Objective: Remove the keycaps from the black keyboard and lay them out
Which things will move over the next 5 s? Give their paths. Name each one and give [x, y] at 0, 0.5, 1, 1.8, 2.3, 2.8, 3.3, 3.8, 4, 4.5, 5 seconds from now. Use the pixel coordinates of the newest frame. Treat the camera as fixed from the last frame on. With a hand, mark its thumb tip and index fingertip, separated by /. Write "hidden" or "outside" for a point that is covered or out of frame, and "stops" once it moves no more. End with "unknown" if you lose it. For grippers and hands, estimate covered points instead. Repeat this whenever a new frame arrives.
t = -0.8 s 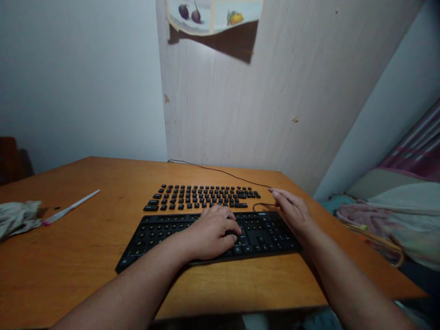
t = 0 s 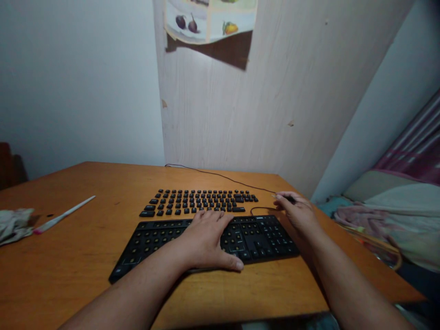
black keyboard: [206, 242] [206, 243] [208, 245] [217, 251] stops
wire keycap puller with black handle: [290, 199] [297, 198] [291, 198] [285, 198] [273, 212] [217, 229] [141, 255] [139, 250] [136, 252] [131, 254] [135, 252]
left hand: [242, 272]/[235, 219] [237, 275]/[236, 224] [238, 281]/[237, 227] [222, 198]/[221, 196] [151, 197]/[158, 206] [143, 209]/[149, 217] [145, 222]/[153, 221] [147, 224]/[156, 222] [148, 225]/[156, 222] stops
right hand: [278, 195]/[277, 196] [286, 193]/[284, 198] [280, 194]/[280, 196] [276, 195]/[281, 199] [267, 206]/[271, 212] [204, 230]/[211, 233] [120, 267]/[133, 259] [120, 266]/[131, 257] [114, 270]/[128, 260] [118, 267]/[123, 265] [122, 266]/[126, 264]

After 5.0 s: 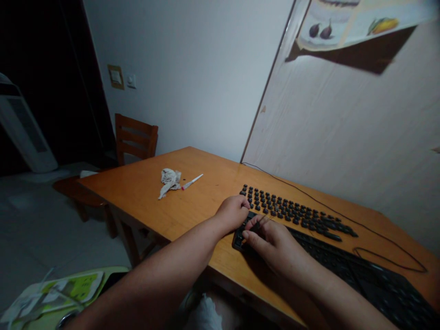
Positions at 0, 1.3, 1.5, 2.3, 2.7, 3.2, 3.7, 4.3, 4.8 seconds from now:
wire keycap puller with black handle: [255, 228] [270, 229] [279, 226] [283, 224] [279, 225] [293, 225] [294, 222] [291, 223] [314, 217]
black Ctrl keycap: [238, 241] [246, 236] [256, 229] [261, 214] [260, 215] [257, 208] [242, 197] [239, 204] [237, 206]
left hand: [244, 211]/[249, 210] [244, 212]/[249, 212] [245, 209]/[250, 209] [261, 213]/[259, 212] [256, 215]/[256, 212] [253, 208]/[255, 204] [240, 201]/[243, 197] [243, 201]/[242, 200] [237, 204]/[237, 206]
right hand: [246, 234]/[247, 234] [257, 232]/[258, 232] [266, 225]/[265, 226] [271, 221]/[268, 217] [269, 225]/[264, 218] [282, 218]/[282, 216] [283, 215]/[278, 211] [283, 219]/[278, 216] [304, 212]/[299, 209]

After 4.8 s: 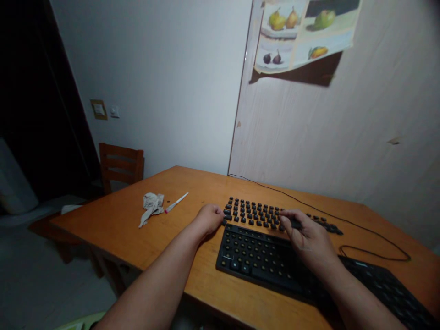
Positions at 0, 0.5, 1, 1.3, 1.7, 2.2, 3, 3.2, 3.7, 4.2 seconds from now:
black keyboard: [309, 273] [309, 273] [315, 274] [320, 285] [328, 313] [320, 308] stops
wire keycap puller with black handle: [294, 224] [287, 233] [278, 249] [279, 255] [281, 269] [286, 244] [261, 221] [266, 215] [273, 212] [270, 214]
left hand: [224, 220]/[224, 222] [219, 223]/[226, 223] [221, 227]/[227, 225] [222, 228]/[226, 227] [223, 229]/[227, 227] [226, 228]/[228, 228] stops
right hand: [283, 220]/[281, 217] [277, 233]/[276, 229] [270, 281]/[268, 233] [269, 292]/[268, 238] [270, 322]/[267, 249] [272, 268]/[272, 229] [249, 223]/[247, 220] [255, 212]/[251, 217] [262, 215]/[261, 215] [258, 220]/[259, 214]

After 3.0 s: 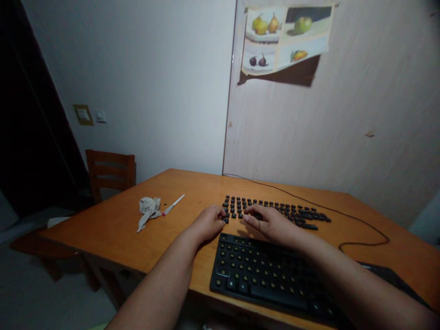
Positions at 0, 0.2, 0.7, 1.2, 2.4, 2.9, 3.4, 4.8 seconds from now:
wire keycap puller with black handle: [256, 215] [261, 209] [267, 206] [264, 208] [264, 232] [248, 259] [247, 264] [267, 247]
black Windows keycap: [231, 284] [231, 284] [231, 284] [231, 284] [231, 284] [231, 284] [231, 284] [239, 277]
left hand: [222, 224]/[225, 222] [222, 224]/[225, 222] [222, 223]/[225, 222] [223, 223]/[225, 222] [239, 238]/[238, 239] [239, 239]/[238, 240] [240, 239]/[238, 240] [240, 237]/[239, 236]
right hand: [246, 218]/[244, 216] [251, 207]/[247, 212] [257, 210]/[257, 210] [254, 215]/[254, 209] [255, 241]/[254, 242] [241, 276]/[239, 270] [239, 283]/[237, 279] [254, 252]/[254, 265]

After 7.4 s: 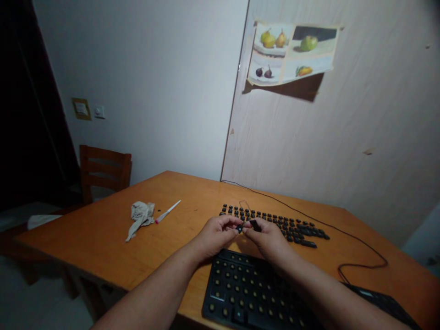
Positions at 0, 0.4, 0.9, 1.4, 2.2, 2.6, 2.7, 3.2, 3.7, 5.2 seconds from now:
wire keycap puller with black handle: [255, 225] [253, 223] [253, 224] [252, 225] [253, 226] [251, 230] [250, 230] [250, 225] [243, 230] [246, 224]
black Windows keycap: [239, 228] [238, 229] [237, 230] [236, 231] [235, 225] [236, 226] [236, 227] [238, 228] [233, 234] [230, 236]
left hand: [242, 234]/[243, 226] [242, 236]/[243, 227] [237, 239]/[244, 231] [238, 238]/[241, 231] [239, 232]/[234, 224] [235, 223]/[233, 226] [235, 223]/[233, 227] [228, 213]/[227, 219] [220, 208]/[219, 214] [216, 205]/[216, 211]
right hand: [243, 230]/[244, 231] [240, 229]/[245, 233] [240, 231]/[245, 233] [239, 230]/[243, 232] [241, 229]/[240, 228] [242, 234]/[240, 224] [242, 234]/[239, 224] [243, 229]/[241, 224] [237, 236]/[240, 236] [237, 227]/[241, 228]

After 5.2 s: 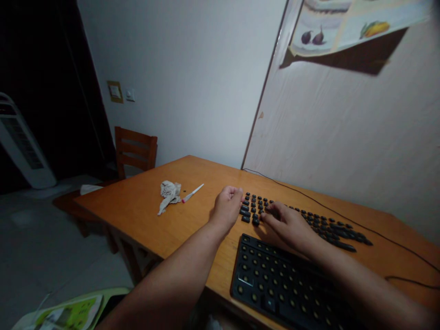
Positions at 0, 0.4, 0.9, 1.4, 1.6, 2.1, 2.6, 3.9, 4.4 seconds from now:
wire keycap puller with black handle: [274, 213] [299, 209] [311, 253] [302, 278] [301, 285] [297, 289] [291, 286] [292, 289] [298, 290]
left hand: [243, 190]/[242, 196] [245, 192]/[244, 199] [261, 211]/[255, 216] [264, 219]/[256, 223] [265, 219]/[257, 223] [267, 223]/[260, 226] [271, 229]/[263, 231] [277, 239]/[268, 240] [276, 240]/[268, 240]
right hand: [264, 214]/[267, 217] [290, 210]/[285, 224] [296, 259]/[291, 255] [285, 289]/[286, 282] [282, 291]/[284, 285] [275, 298]/[283, 293] [276, 297]/[278, 298] [279, 296]/[278, 299] [285, 295]/[283, 299]

